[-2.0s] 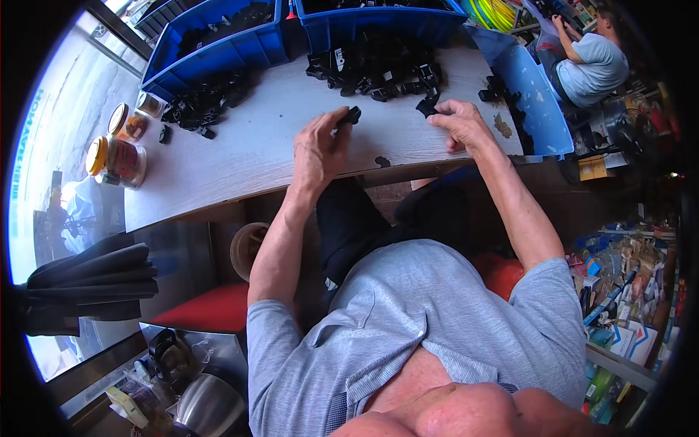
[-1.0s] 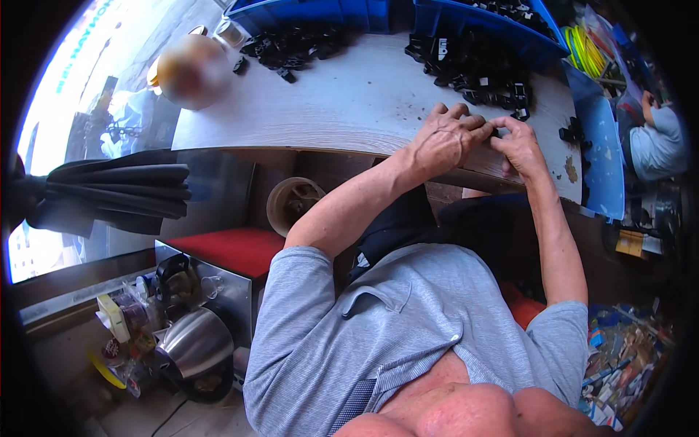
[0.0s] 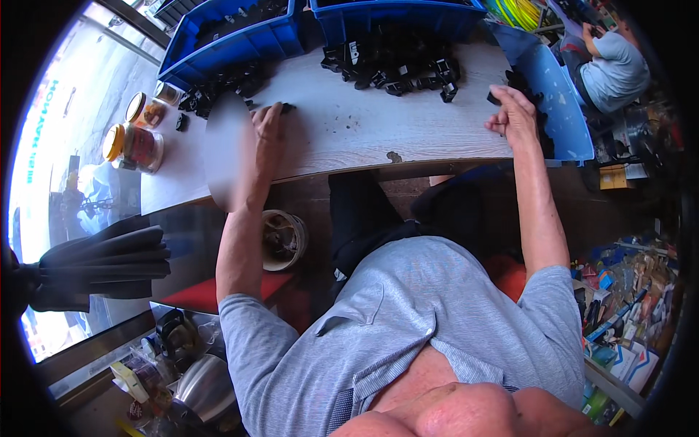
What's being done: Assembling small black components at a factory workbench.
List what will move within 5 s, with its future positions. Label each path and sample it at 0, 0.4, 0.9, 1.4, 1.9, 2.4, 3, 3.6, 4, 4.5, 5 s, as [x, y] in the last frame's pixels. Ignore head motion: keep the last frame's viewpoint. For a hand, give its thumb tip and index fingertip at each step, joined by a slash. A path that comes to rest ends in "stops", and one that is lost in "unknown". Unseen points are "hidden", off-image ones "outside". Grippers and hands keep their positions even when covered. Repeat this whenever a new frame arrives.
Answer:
small black plastic insert: [286, 108] [313, 99] [316, 96] [321, 92] [401, 97] [404, 103] hidden hidden hidden hidden hidden
black plastic housing: [448, 93] [450, 93] [443, 106] [435, 110] [408, 111] [415, 112] [419, 109] [417, 110] [419, 107] [515, 87] hidden
small black plastic insert: hidden hidden [246, 104] [246, 104] [246, 104] [246, 104] [246, 104] [246, 104] [246, 104] [268, 105] [308, 104]
left hand: [281, 118]/[282, 102] [310, 109]/[309, 92] [304, 98]/[307, 85] [313, 101]/[317, 85] [391, 101]/[392, 87] [396, 110]/[400, 97] [402, 112]/[418, 101] [393, 131]/[410, 108] [292, 106]/[296, 82] [262, 112]/[263, 98] [297, 117]/[299, 101]
right hand: [493, 88]/[494, 89] [448, 90]/[450, 87] [440, 99]/[443, 105] [435, 100]/[438, 109] [418, 113]/[417, 114] [420, 121]/[419, 105] [424, 119]/[416, 102] [417, 120]/[411, 106] [422, 118]/[423, 105] [511, 90]/[513, 89] [459, 94]/[460, 83]

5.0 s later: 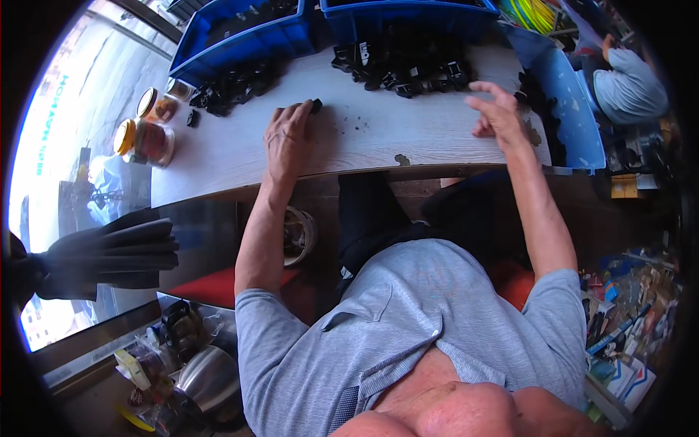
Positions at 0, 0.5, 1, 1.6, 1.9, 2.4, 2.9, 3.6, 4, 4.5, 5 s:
small black plastic insert: [316, 106] [323, 107] [395, 107] hidden hidden hidden hidden hidden hidden hidden hidden
black plastic housing: hidden [445, 92] [441, 96] [442, 107] [442, 110] [437, 111] [434, 105] [518, 83] [505, 68] stops
small black plastic insert: hidden hidden hidden hidden hidden hidden hidden [294, 105] [311, 98] [312, 98] [403, 108]
black plastic housing: hidden hidden [456, 74] [456, 74] [456, 74] [456, 74] [456, 74] [456, 74] [455, 77] [458, 78] [433, 110]
left hand: [305, 118]/[307, 102] [318, 118]/[319, 103] [386, 115]/[389, 98] [423, 114]/[439, 101] [423, 117]/[439, 100] [410, 118]/[426, 99] [255, 92]/[261, 74] [290, 115]/[290, 107] [307, 112]/[305, 103] [308, 108]/[306, 98] [393, 116]/[397, 97]
right hand: [468, 98]/[470, 86] [441, 97]/[446, 91] [443, 104]/[449, 91] [447, 117]/[439, 103] [447, 118]/[439, 103] [441, 118]/[438, 105] [438, 114]/[442, 105] [514, 84]/[516, 86] [457, 73]/[463, 74] [457, 86]/[464, 84] [440, 113]/[444, 101]

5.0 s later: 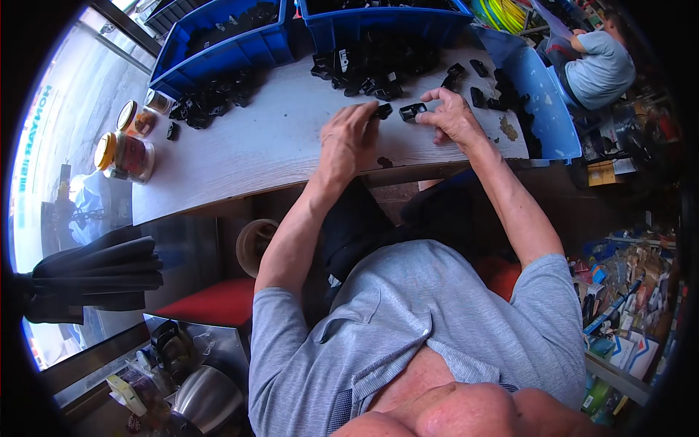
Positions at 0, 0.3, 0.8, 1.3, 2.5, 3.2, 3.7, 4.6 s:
small black plastic insert: [382, 111] [408, 108] [403, 105] hidden hidden hidden hidden hidden
black plastic housing: [412, 111] [418, 108] [413, 108] [411, 108] [427, 102] [508, 94] hidden hidden
black plastic housing: [450, 82] [450, 82] [450, 82] [450, 82] [450, 82] [450, 82] [447, 84] [417, 113]
left hand: [373, 120]/[376, 101] [398, 114]/[405, 99] [394, 110]/[403, 98] [396, 111]/[410, 99] [255, 101]/[243, 90] [254, 106]/[254, 102] [266, 106]/[264, 93] [399, 119]/[411, 104]
right hand: [418, 115]/[421, 104] [420, 117]/[417, 105] [414, 118]/[407, 103] [419, 119]/[410, 103] [427, 109]/[430, 101] [502, 90]/[511, 87] [448, 93]/[446, 72] [419, 124]/[411, 109]

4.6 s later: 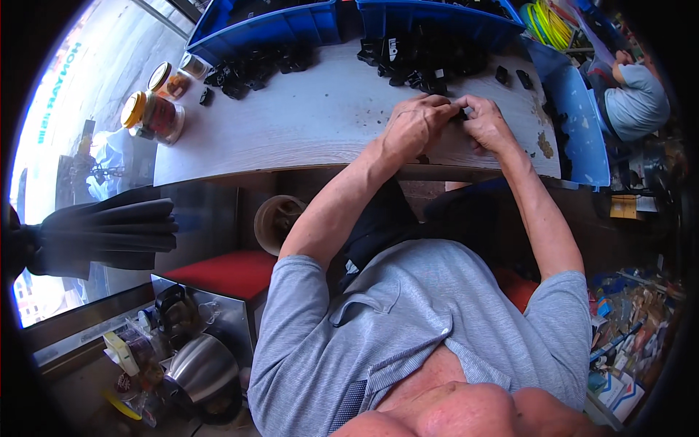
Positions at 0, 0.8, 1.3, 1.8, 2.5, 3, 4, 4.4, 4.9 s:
black plastic housing: [461, 114] [464, 115] [470, 103] [536, 104] hidden hidden hidden hidden hidden
black plastic housing: [502, 75] [502, 75] [502, 75] [502, 75] [496, 70] [486, 94] [461, 115] [463, 115] [488, 97]
small black plastic insert: hidden hidden hidden hidden [349, 72] [347, 71] [450, 114] hidden hidden
left hand: [441, 117]/[455, 104] [440, 126]/[462, 105] [313, 63]/[308, 52] [332, 81]/[338, 67] [347, 73]/[346, 65] [341, 73]/[338, 66] [438, 120]/[457, 107] [438, 126]/[455, 111] [322, 69]/[321, 54]
right hand: [459, 124]/[453, 109] [461, 122]/[455, 111] [469, 112]/[473, 104] [530, 91]/[534, 95] [496, 77]/[501, 81] [491, 102]/[494, 101] [462, 126]/[458, 115] [460, 126]/[458, 113] [483, 106]/[487, 105]

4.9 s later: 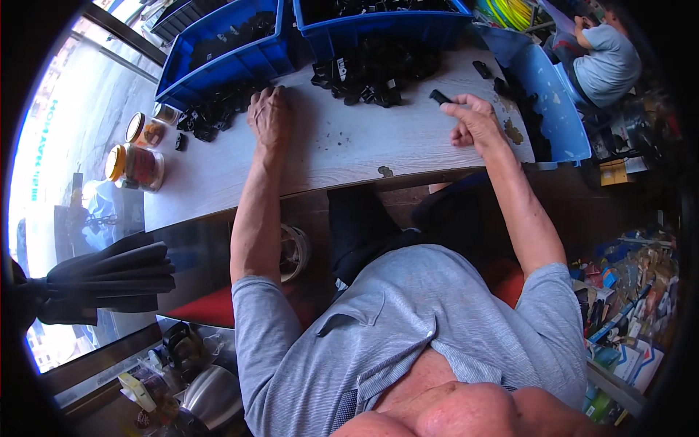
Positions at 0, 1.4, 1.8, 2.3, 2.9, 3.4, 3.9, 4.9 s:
small black plastic insert: [278, 90] [289, 112] [277, 114] [276, 120] [288, 111] [371, 123] hidden hidden
black plastic housing: hidden [445, 67] [424, 99] [399, 123] [384, 122] [383, 122] [389, 123] [397, 119]
left hand: [283, 100]/[280, 85] [284, 115]/[286, 99] [282, 111]/[275, 97] [391, 132]/[395, 117] [286, 124]/[281, 111] [364, 132]/[366, 117] [371, 131]/[384, 113] [380, 136]/[390, 111]
right hand: [442, 107]/[447, 104] [446, 72]/[448, 78] [429, 99]/[436, 108] [403, 116]/[411, 129] [391, 129]/[390, 106] [386, 132]/[379, 113] [394, 132]/[386, 119] [400, 131]/[390, 119]

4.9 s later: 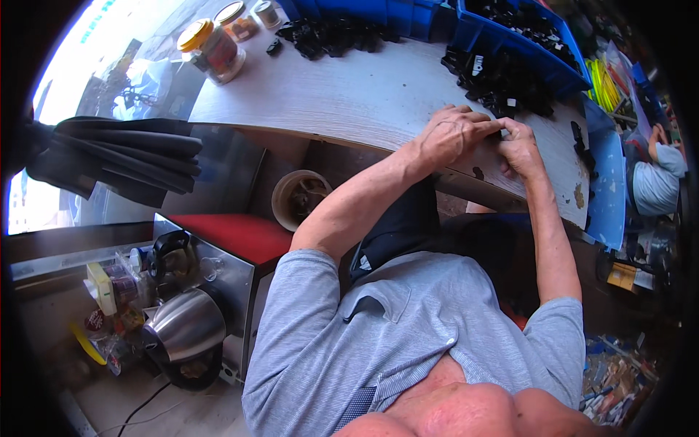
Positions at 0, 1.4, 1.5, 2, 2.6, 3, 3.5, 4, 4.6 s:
black plastic housing: [498, 133] [502, 138] [499, 137] [485, 128] [491, 127] [563, 136] hidden hidden hidden
small black plastic insert: [274, 48] [274, 48] [274, 48] [295, 57] [324, 69] [344, 80] [399, 114] [410, 105] [433, 105]
small black plastic insert: hidden hidden hidden hidden hidden [326, 78] [378, 78] stops
black plastic housing: hidden hidden hidden hidden hidden hidden [541, 111] [543, 117] [535, 128]
left hand: [479, 139]/[498, 123] [479, 151]/[501, 130] [477, 151]/[499, 129] [283, 45]/[272, 42] [285, 51]/[277, 48] [323, 80]/[321, 68] [375, 88]/[376, 71] [408, 112]/[416, 97] [429, 111]/[437, 98]
right hand: [494, 145]/[490, 129] [497, 145]/[494, 133] [493, 142]/[492, 133] [486, 137]/[491, 127] [488, 133]/[494, 127] [559, 137]/[560, 139] [550, 113]/[553, 115] [544, 120]/[545, 125] [539, 130]/[541, 134]

